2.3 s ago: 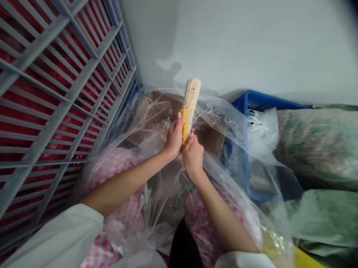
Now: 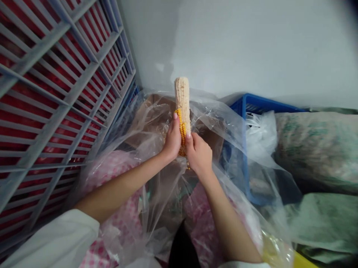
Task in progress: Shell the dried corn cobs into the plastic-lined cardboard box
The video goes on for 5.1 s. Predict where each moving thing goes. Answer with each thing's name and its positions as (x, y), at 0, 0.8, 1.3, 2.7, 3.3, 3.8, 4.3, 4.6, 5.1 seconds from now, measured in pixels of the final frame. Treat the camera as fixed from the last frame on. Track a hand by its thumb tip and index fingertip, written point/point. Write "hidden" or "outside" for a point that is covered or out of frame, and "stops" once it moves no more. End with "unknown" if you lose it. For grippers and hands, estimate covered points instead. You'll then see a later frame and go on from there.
dried corn cob: (183, 115) (187, 111) (190, 115) (180, 112) (181, 107) (175, 113) (189, 120) (187, 126) (184, 132)
left hand: (174, 114)/(186, 119) (180, 115)/(185, 122) (185, 123)/(185, 128) (170, 112)/(179, 117) (176, 113)/(178, 118) (170, 103)/(177, 112) (186, 118)/(190, 123) (192, 119)/(194, 120) (193, 122)/(191, 122)
right hand: (188, 134)/(187, 142) (194, 130)/(184, 138) (192, 132)/(183, 141) (181, 138)/(180, 145) (181, 135)/(180, 133) (182, 137)/(179, 135) (188, 130)/(186, 139) (189, 131)/(185, 138) (189, 135)/(182, 142)

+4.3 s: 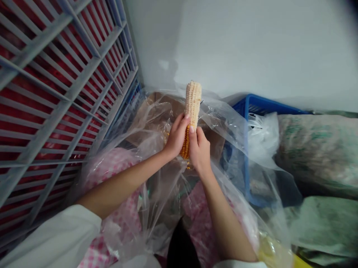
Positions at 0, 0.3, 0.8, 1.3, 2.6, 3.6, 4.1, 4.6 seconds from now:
dried corn cob: (191, 119) (190, 125) (186, 131) (181, 126) (178, 122) (174, 120) stops
thin green-handled screwdriver: hidden hidden (195, 115) (188, 107) (183, 105) (176, 103) stops
left hand: (189, 117)/(192, 122) (195, 118)/(197, 120) (196, 121)/(194, 121) (187, 110)/(186, 112) (181, 104)/(182, 109) (174, 100)/(177, 105) stops
right hand: (191, 130)/(188, 138) (192, 130)/(187, 137) (191, 134)/(183, 141) (186, 137)/(182, 147) (187, 139)/(183, 150) (197, 134)/(184, 142) (187, 142)/(182, 154) (187, 138)/(183, 143)

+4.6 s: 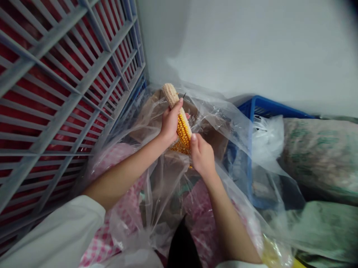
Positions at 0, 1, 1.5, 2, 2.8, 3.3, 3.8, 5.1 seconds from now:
dried corn cob: (180, 118) (185, 121) (187, 123) (190, 127) (184, 121) (190, 128) (187, 128) (186, 126)
thin green-handled screwdriver: (182, 100) (189, 104) (192, 103) (196, 110) (190, 97) (199, 108) (195, 106) (196, 103)
left hand: (182, 99)/(182, 104) (190, 106)/(187, 112) (195, 108)/(192, 112) (195, 113)/(194, 118) (191, 98)/(190, 104) (198, 111)/(197, 113) (195, 108)/(194, 111) (195, 105)/(193, 111)
right hand: (193, 135)/(188, 141) (187, 135)/(186, 143) (202, 126)/(190, 137) (199, 128)/(188, 137) (193, 133)/(185, 144) (203, 129)/(188, 140) (198, 135)/(187, 143) (193, 137)/(186, 146)

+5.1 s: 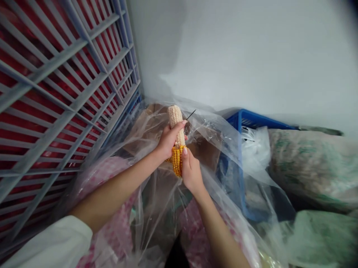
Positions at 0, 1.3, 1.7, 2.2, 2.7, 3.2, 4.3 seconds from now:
dried corn cob: (178, 140) (172, 127) (171, 125) (167, 124) (167, 123) (166, 122) (169, 127)
thin green-handled screwdriver: (187, 119) (176, 107) (176, 107) (170, 103) (171, 104) (171, 105) (172, 108)
left hand: (186, 121)/(184, 125) (176, 110)/(177, 112) (175, 108)/(174, 109) (169, 106)/(172, 110) stops
right hand: (184, 150)/(179, 159) (184, 154)/(181, 150) (184, 153)/(178, 151) (182, 152)/(179, 147) (182, 151)/(178, 145) (183, 150)/(179, 144) (190, 149)/(178, 147)

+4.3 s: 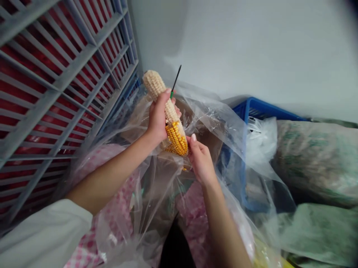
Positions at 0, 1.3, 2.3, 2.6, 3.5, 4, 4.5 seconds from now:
dried corn cob: (168, 113) (175, 119) (171, 115) (164, 112) (171, 116) (177, 118) (176, 118)
thin green-handled screwdriver: (172, 91) (182, 100) (173, 92) (162, 89) (175, 92) (186, 95) (184, 96)
left hand: (169, 89)/(173, 93) (181, 98)/(183, 104) (170, 92)/(174, 97) (158, 87)/(164, 93) (174, 94)/(175, 100) (184, 99)/(182, 103) (184, 98)/(179, 106)
right hand: (190, 138)/(178, 135) (187, 139)/(178, 144) (195, 135)/(180, 145) (187, 140)/(178, 142) (192, 136)/(182, 134) (195, 134)/(180, 134) (192, 133)/(178, 132)

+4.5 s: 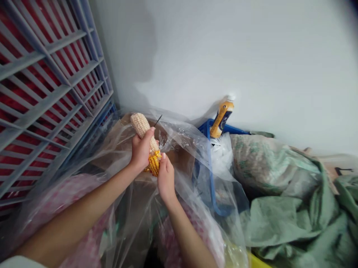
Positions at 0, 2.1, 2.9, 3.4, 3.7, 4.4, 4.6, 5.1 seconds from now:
dried corn cob: (149, 144) (150, 142) (145, 142) (147, 142) (146, 143) (141, 140) (142, 141) (139, 138)
thin green-handled screwdriver: (154, 126) (155, 124) (146, 120) (151, 122) (146, 119) (140, 117) (140, 118) (135, 116)
left hand: (154, 128)/(152, 134) (155, 126)/(153, 133) (146, 122)/(145, 128) (152, 125)/(148, 131) (145, 121)/(145, 127) (139, 119)/(141, 124) (140, 119)/(141, 124) (134, 117)/(137, 122)
right hand: (164, 155)/(153, 154) (153, 157)/(153, 164) (163, 150)/(158, 149) (159, 154)/(154, 164) (165, 152)/(155, 155) (161, 154)/(155, 154) (158, 158)/(154, 167) (162, 156)/(153, 159)

